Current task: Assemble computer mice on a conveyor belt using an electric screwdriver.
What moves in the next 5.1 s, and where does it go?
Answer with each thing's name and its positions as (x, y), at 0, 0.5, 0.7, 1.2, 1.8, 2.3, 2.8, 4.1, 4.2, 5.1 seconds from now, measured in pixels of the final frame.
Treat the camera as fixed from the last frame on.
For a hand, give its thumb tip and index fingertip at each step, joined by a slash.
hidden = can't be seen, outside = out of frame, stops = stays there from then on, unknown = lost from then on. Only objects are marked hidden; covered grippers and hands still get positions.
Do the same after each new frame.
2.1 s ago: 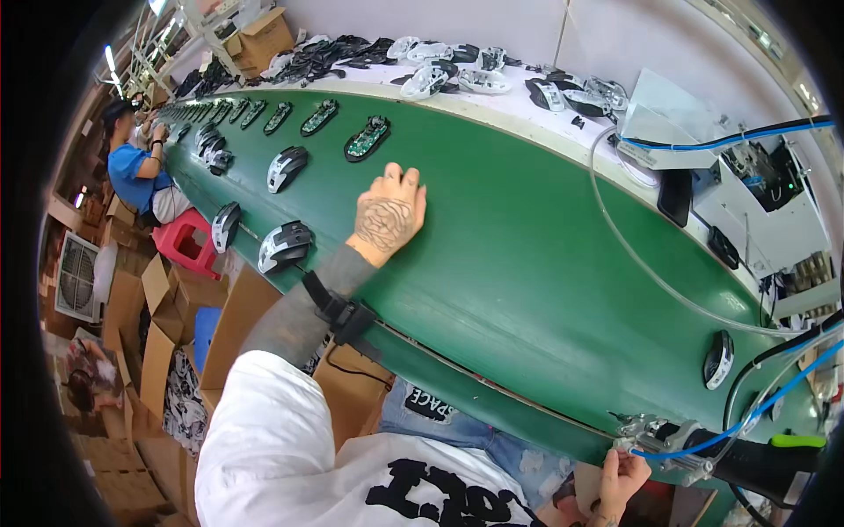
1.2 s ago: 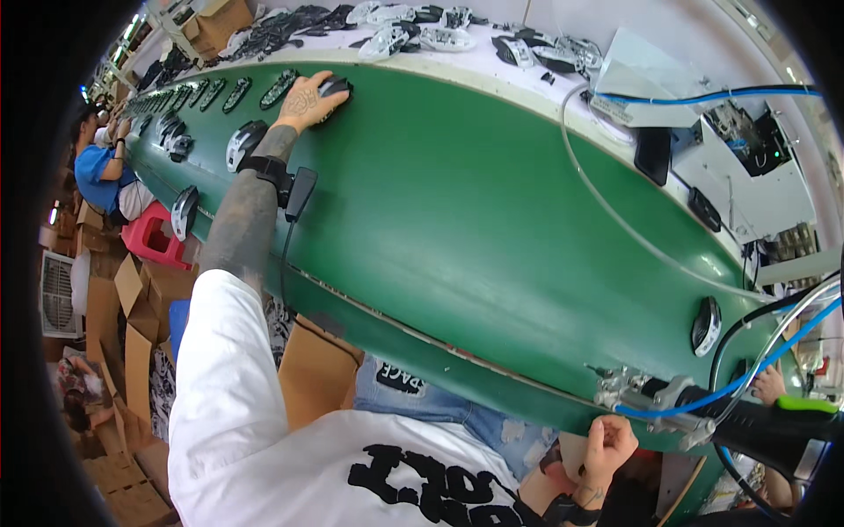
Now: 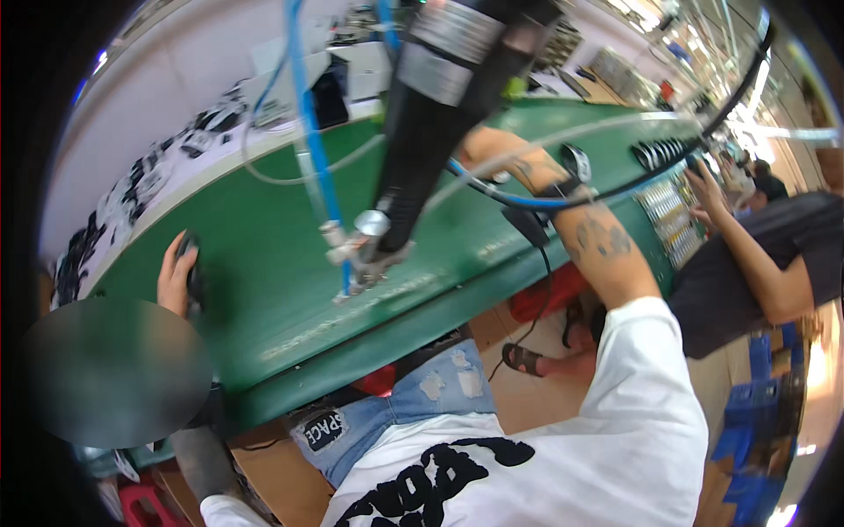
black electric screwdriver with green trigger: (429, 125) (429, 125) (538, 123) (504, 104) (510, 111) (505, 111) (516, 112) (501, 148) (500, 149) (504, 113)
black and silver computer mouse: (191, 270) (262, 239) (273, 249) (278, 250) (277, 257) (289, 257) (300, 242) (270, 247) (270, 248) (280, 240)
left hand: (187, 251)/(188, 234) (236, 215)/(255, 193) (247, 227)/(262, 209) (253, 226)/(274, 205) (251, 228)/(274, 204) (264, 227)/(288, 212) (273, 214)/(290, 205) (241, 227)/(259, 211) (240, 227)/(259, 211) (298, 247)/(280, 224)
right hand: (474, 166)/(475, 161) (547, 232)/(601, 145) (379, 105)/(377, 73) (413, 28)/(374, 24) (423, 31)/(377, 24) (431, 29)/(383, 19) (483, 24)/(423, 46) (414, 62)/(318, 47) (411, 64)/(316, 49) (372, 59)/(343, 55)

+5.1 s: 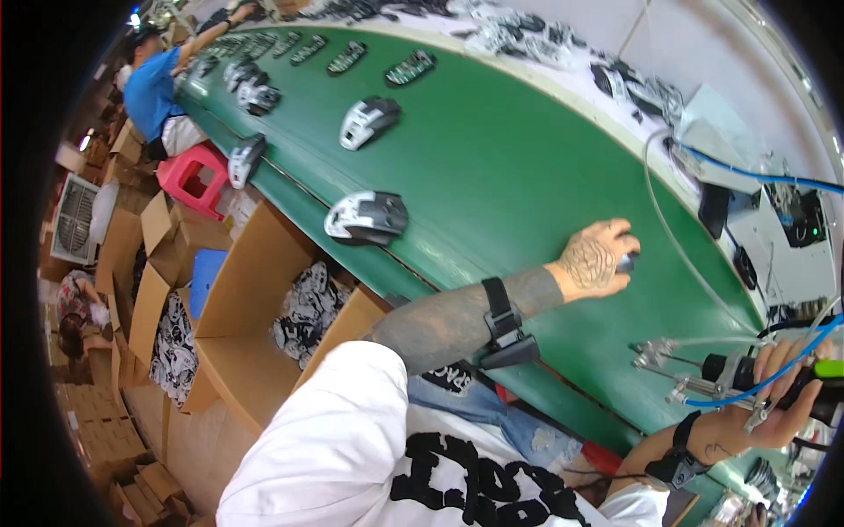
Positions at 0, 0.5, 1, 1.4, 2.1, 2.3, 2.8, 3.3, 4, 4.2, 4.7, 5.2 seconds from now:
black electric screwdriver with green trigger: (772, 375) (771, 414) (774, 413) (770, 413) (766, 413) (766, 411) (782, 393) (790, 369) (781, 376) (781, 366) (782, 357) (769, 372)
black and silver computer mouse: (620, 258) (658, 303) stops
black and silver computer mouse: (369, 121) (369, 121) (369, 121) (397, 107) (441, 69) (449, 84) (623, 211) (636, 273) (627, 270) (630, 279) (637, 288) (614, 228)
black and silver mouse shell: (367, 217) (365, 222) (281, 198) stops
left hand: (623, 279)/(632, 248) (390, 247)/(382, 198) (339, 164)/(306, 135) (421, 120)/(401, 92) (451, 81)/(435, 55) (456, 99)/(448, 76) (608, 166)/(624, 169) (633, 243)/(652, 230) (641, 245)/(655, 238) (638, 250)/(653, 244) (642, 262)/(658, 254) (613, 197)/(624, 190)
right hand: (816, 381)/(815, 336) (772, 398)/(786, 378) (765, 401)/(773, 380) (751, 394)/(768, 384) (743, 430)/(765, 398) (764, 410)/(782, 384) unknown

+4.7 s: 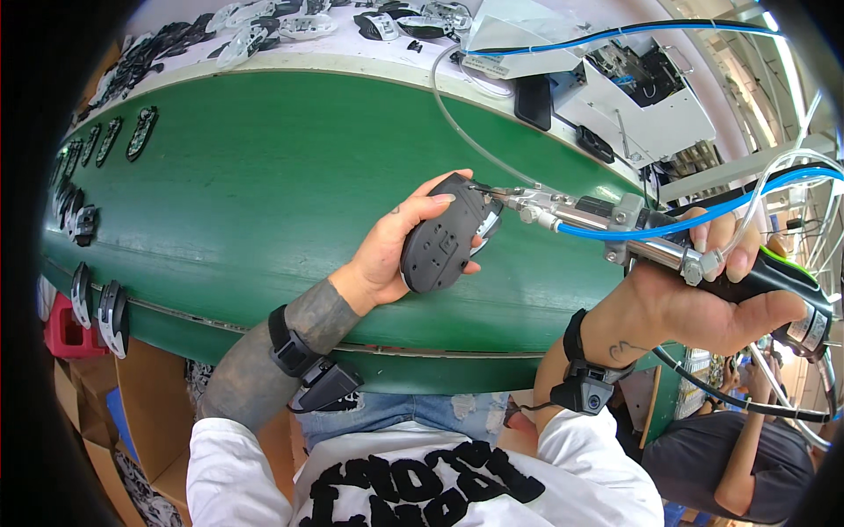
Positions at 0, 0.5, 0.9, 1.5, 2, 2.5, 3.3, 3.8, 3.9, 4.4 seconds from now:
black electric screwdriver with green trigger: (686, 244) (672, 272) (644, 268) (663, 292) (643, 288) (675, 282) (690, 420) stops
black and silver computer mouse: (442, 233) (385, 179) (393, 186) (399, 197) (405, 207) (398, 184) (409, 224) stops
left hand: (442, 197)/(467, 176) (380, 142)/(401, 126) (384, 149)/(410, 124) (396, 162)/(410, 140) (404, 172)/(424, 148) (426, 196)/(420, 152) (377, 95)/(371, 96) (367, 140)/(368, 124) (371, 126)/(368, 110) (380, 134)/(373, 118)
right hand: (800, 328)/(751, 260) (795, 355)/(758, 294) (788, 355)/(768, 239) (787, 376)/(785, 266) (781, 372)/(778, 255) (791, 330)/(769, 223) (301, 356)/(320, 307) (301, 330)/(319, 312) (302, 334)/(318, 312) (299, 347)/(315, 305)

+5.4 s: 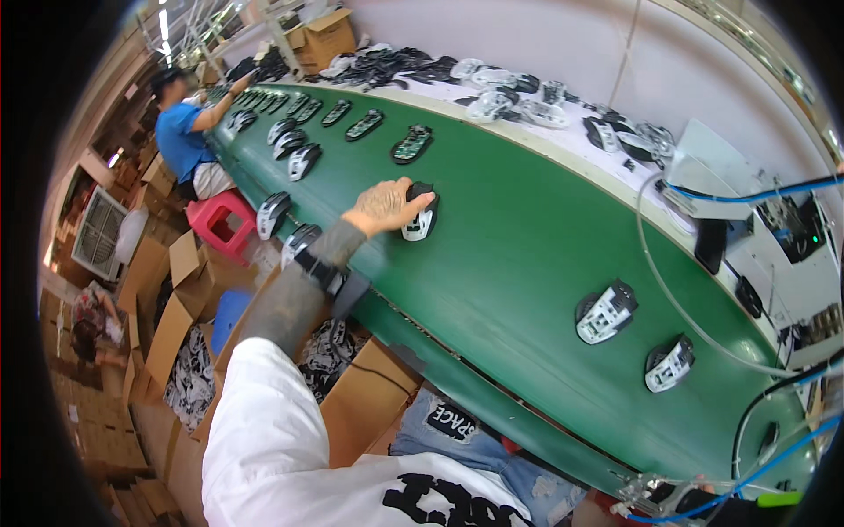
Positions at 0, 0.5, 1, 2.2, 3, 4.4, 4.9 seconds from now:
black electric screwdriver with green trigger: (732, 507) (732, 507) (732, 507) (753, 404) (770, 380) (778, 379) (751, 391)
black and silver computer mouse: (418, 211) (416, 135) (426, 141) (606, 265) (620, 334) (619, 324) (600, 288)
left hand: (431, 201)/(411, 185) (426, 146)/(406, 123) (436, 153)/(418, 128) (619, 217)/(635, 226) (624, 313)/(644, 297) (617, 303)/(640, 282) (597, 263)/(612, 245)

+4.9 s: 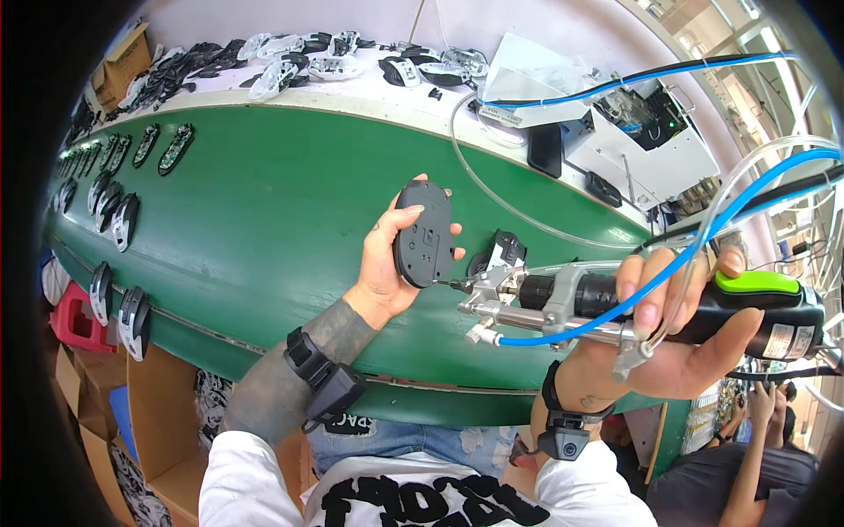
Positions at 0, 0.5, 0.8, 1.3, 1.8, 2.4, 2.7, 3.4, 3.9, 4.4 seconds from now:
black electric screwdriver with green trigger: (659, 306) (656, 302) (648, 295) (679, 324) (674, 329) (661, 320) (676, 334) (663, 315) stops
black and silver computer mouse: (423, 235) (420, 234) (423, 236) (424, 235) (431, 241) (437, 243) (432, 233) (450, 253) stops
left hand: (413, 207)/(429, 180) (410, 210)/(428, 178) (412, 210)/(426, 181) (421, 208)/(427, 186) (426, 214)/(435, 188) (452, 237)/(448, 200) (446, 256)/(442, 216) outside (293, 456)/(298, 429) (262, 472)/(257, 470)
right hand: (760, 328)/(741, 252) (758, 323)/(734, 249) (759, 322)/(733, 244) (785, 367)/(774, 293) (791, 375)/(771, 284) (765, 345)/(737, 262) (751, 326)/(721, 262) (316, 452)/(316, 437) (360, 516)/(356, 517) outside

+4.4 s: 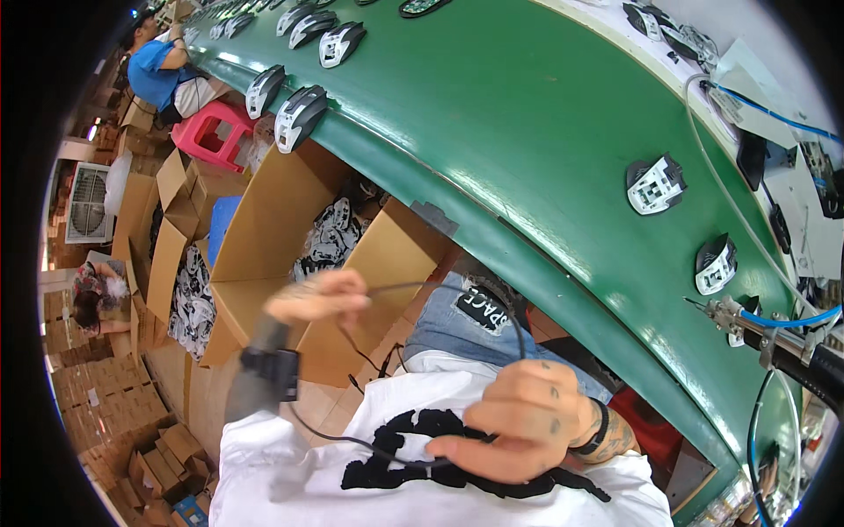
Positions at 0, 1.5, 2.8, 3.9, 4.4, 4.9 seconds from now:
black and silver computer mouse: (342, 43) (342, 43) (342, 43) outside (497, 9) (529, 43)
right hand: (444, 445)/(458, 452) (479, 350)/(478, 317) (541, 378)/(547, 360) (650, 374)/(652, 381) (652, 359)/(653, 371) (662, 382)/(659, 396)

